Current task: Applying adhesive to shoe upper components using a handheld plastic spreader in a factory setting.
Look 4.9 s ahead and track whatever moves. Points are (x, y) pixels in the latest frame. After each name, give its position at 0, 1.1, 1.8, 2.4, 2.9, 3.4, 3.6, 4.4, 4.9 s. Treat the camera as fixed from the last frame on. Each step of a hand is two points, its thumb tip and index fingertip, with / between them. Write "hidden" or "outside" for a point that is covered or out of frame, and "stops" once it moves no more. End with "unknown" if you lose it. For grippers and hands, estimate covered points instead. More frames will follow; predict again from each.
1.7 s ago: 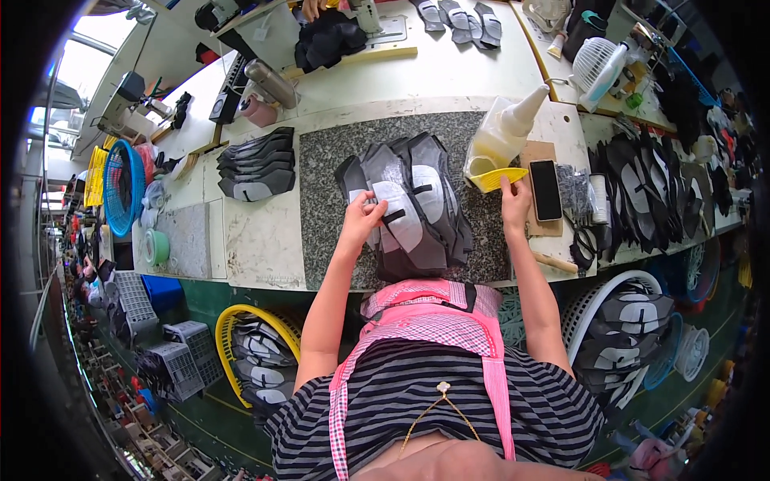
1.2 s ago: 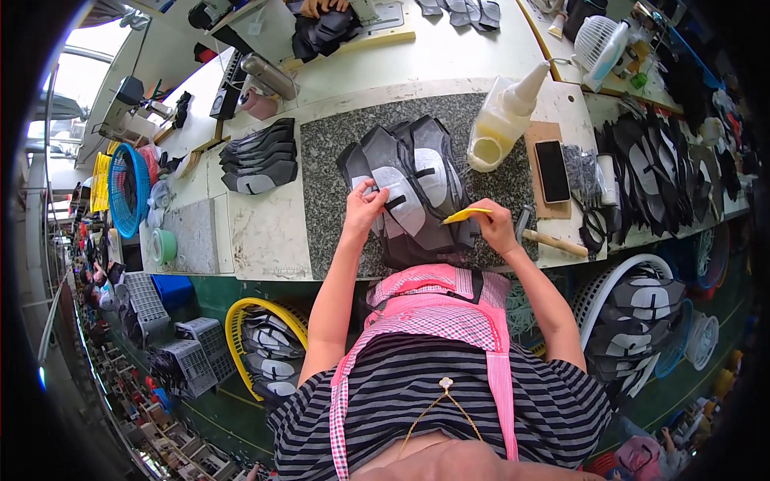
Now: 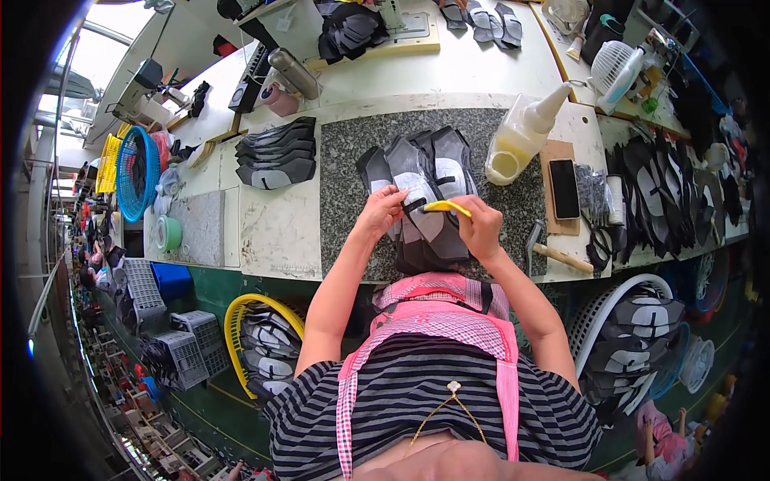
yellow plastic spreader: (446, 208) (454, 188) (528, 189) (530, 167) (532, 177) (527, 171) (477, 151) (474, 165) (525, 171)
grey and black shoe upper piece: (421, 202) (372, 222) (281, 188) (274, 183) stops
grey and black shoe upper piece: hidden (404, 182) (404, 182) (414, 188) (419, 184) (442, 174) (444, 175) (440, 170) (441, 164)
left hand: (405, 189)/(402, 189) (360, 224)/(359, 208) (271, 193)/(267, 195) (415, 191)/(395, 180) (428, 221)/(411, 201) (429, 170)/(426, 165) (434, 170)/(429, 171) (435, 176)/(431, 171) (430, 167)/(428, 159)
right hand: (457, 211)/(451, 205) (460, 184)/(468, 187) (535, 188)/(532, 192) (531, 169)/(534, 172) (539, 178)/(534, 181) (532, 170)/(530, 174) (486, 151)/(487, 153) (477, 162)/(481, 164) (529, 174)/(529, 175)

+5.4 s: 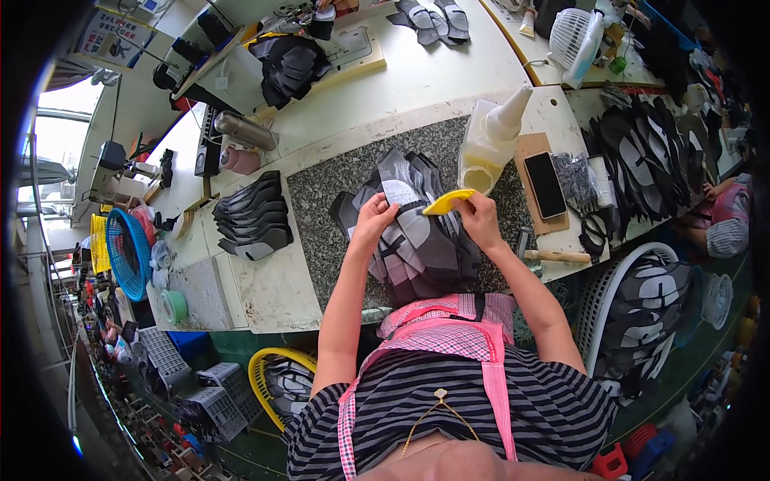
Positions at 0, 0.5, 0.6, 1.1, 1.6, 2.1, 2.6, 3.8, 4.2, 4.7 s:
yellow plastic spreader: (449, 201) (485, 240) (478, 242) (426, 202) (433, 178) (437, 184) (466, 177) (517, 180) (492, 181) (438, 178)
grey and black shoe upper piece: (409, 213) (409, 211) (406, 210) (409, 207) (411, 208) (404, 211) (431, 220) (256, 253) stops
left hand: (397, 204)/(398, 193) (395, 201)/(395, 190) (395, 200)/(394, 189) (381, 188)/(395, 189) (372, 176)/(400, 189) (399, 225)/(399, 224) (418, 260)/(417, 255) (243, 271)/(241, 269) (397, 222)/(387, 213) (412, 227)/(397, 212)
right hand: (457, 199)/(460, 198) (489, 240)/(487, 237) (487, 242)/(484, 239) (442, 199)/(438, 196) (437, 179)/(443, 181) (444, 179)/(451, 182) (450, 191)/(454, 189) (515, 179)/(518, 184) (494, 178)/(495, 180) (444, 173)/(448, 174)

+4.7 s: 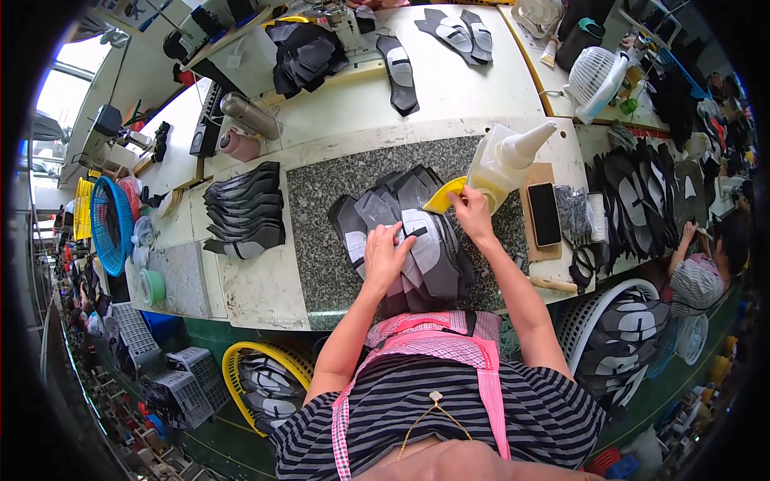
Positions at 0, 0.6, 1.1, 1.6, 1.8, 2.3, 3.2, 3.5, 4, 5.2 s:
yellow plastic spreader: (445, 195) (472, 250) (470, 285) (462, 256) (425, 246) (447, 186) (475, 216) (481, 208) (351, 226) (504, 234)
grey and black shoe upper piece: (423, 238) (417, 236) (414, 231) (416, 231) (415, 217) (421, 232) (382, 258) (293, 266) (288, 285) (246, 252)
left hand: (413, 240)/(399, 223) (409, 226)/(394, 218) (410, 224)/(397, 211) (403, 211)/(400, 211) (387, 192)/(399, 209) (406, 205)/(405, 216) (381, 262)/(379, 258) (278, 268)/(277, 263) (276, 286)/(273, 273) (336, 205)/(343, 210)
right hand: (452, 190)/(455, 192) (479, 255)/(476, 250) (481, 285)/(474, 278) (469, 256)/(467, 252) (443, 247)/(436, 242) (455, 189)/(461, 193) (480, 217)/(482, 216) (485, 210)/(484, 208) (357, 223)/(356, 223) (511, 236)/(509, 238)

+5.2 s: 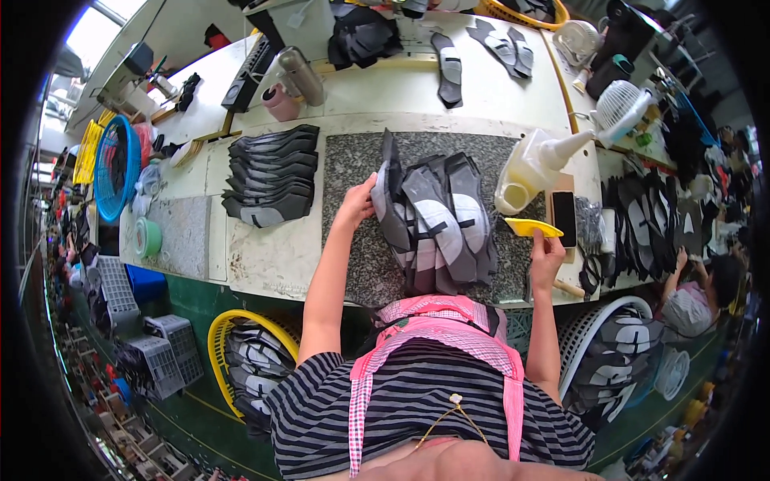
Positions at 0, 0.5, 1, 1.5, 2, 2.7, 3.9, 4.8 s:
yellow plastic spreader: (532, 227) (537, 209) (538, 205) (482, 182) (478, 171) (504, 202) (492, 218) (500, 256)
grey and black shoe upper piece: (387, 195) (384, 180) (420, 184) (472, 216) stops
left hand: (374, 177)/(376, 185) (361, 185)/(360, 184) (379, 181)/(384, 181) (446, 195)/(434, 189) (445, 199)/(436, 190) (447, 201)/(438, 192) (445, 196)/(440, 190) (444, 190)/(439, 182)
right hand: (539, 230)/(536, 232) (541, 212)/(542, 215) (543, 207)/(540, 211) (492, 182)/(492, 182) (487, 171)/(486, 171) (507, 199)/(508, 198) (502, 219)/(502, 218) (505, 258)/(504, 253)

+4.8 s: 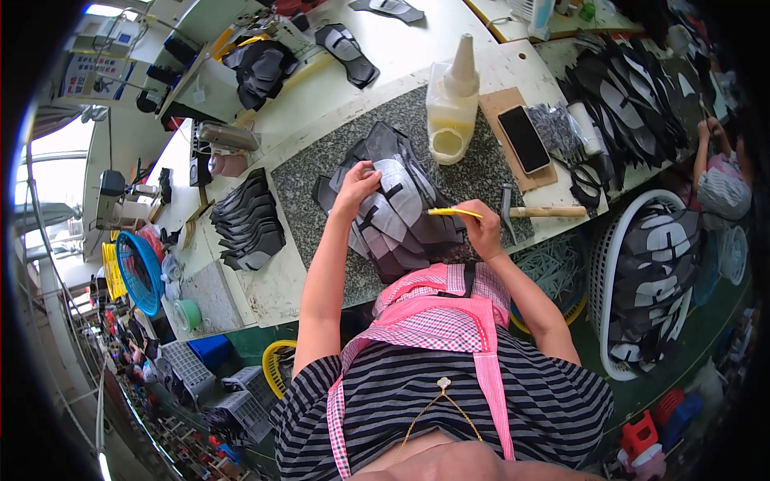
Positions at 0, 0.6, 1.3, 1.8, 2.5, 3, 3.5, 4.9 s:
yellow plastic spreader: (455, 213) (411, 150) (467, 142) (501, 141) (462, 137) (476, 139) (463, 141) (463, 147)
grey and black shoe upper piece: (399, 192) (404, 190) (271, 277) (275, 261) (258, 265) stops
grey and black shoe upper piece: hidden hidden (396, 203) (396, 203) (391, 211) (386, 217) (395, 198) (396, 197)
left hand: (381, 171)/(378, 164) (387, 172)/(388, 172) (267, 283)/(264, 279) (259, 271)/(258, 275) (378, 200)/(351, 199) (399, 235)/(377, 226) (380, 178)/(372, 175) (379, 182)/(373, 173)
right hand: (462, 212)/(456, 208) (420, 146)/(428, 146) (470, 138)/(472, 144) (506, 141)/(506, 147) (466, 138)/(472, 138) (481, 139)/(482, 144) (468, 137)/(469, 139) (468, 151)/(467, 148)

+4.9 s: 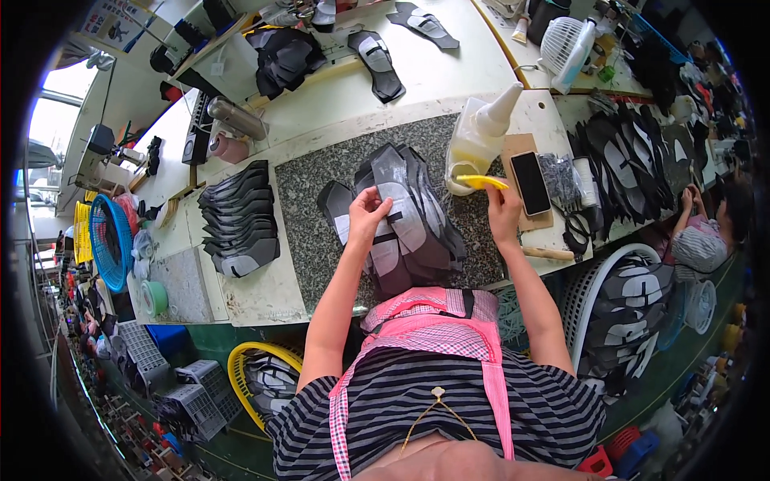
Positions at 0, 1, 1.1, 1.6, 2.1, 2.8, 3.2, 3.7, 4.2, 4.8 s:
yellow plastic spreader: (481, 182) (460, 239) (464, 244) (461, 254) (416, 199) (427, 190) (438, 179) (426, 184) (434, 191) (476, 172)
grey and black shoe upper piece: (403, 216) (397, 216) (399, 216) (399, 215) (405, 210) (404, 221) (404, 216) (408, 233) (373, 264) (255, 261)
left hand: (390, 199)/(385, 189) (384, 197)/(379, 188) (386, 195)/(381, 187) (387, 194)/(381, 187) (381, 187)/(381, 187) (388, 216)/(380, 214) (385, 204)/(380, 197) (395, 238)/(391, 223) (355, 270)/(345, 275) (237, 272)/(235, 278)
right hand: (485, 187)/(484, 184) (473, 237)/(468, 233) (474, 243)/(468, 239) (472, 251)/(465, 245) (425, 199)/(426, 197) (432, 187)/(440, 187) (446, 176)/(454, 183) (430, 182)/(435, 178) (436, 189)/(445, 188) (479, 170)/(483, 171)

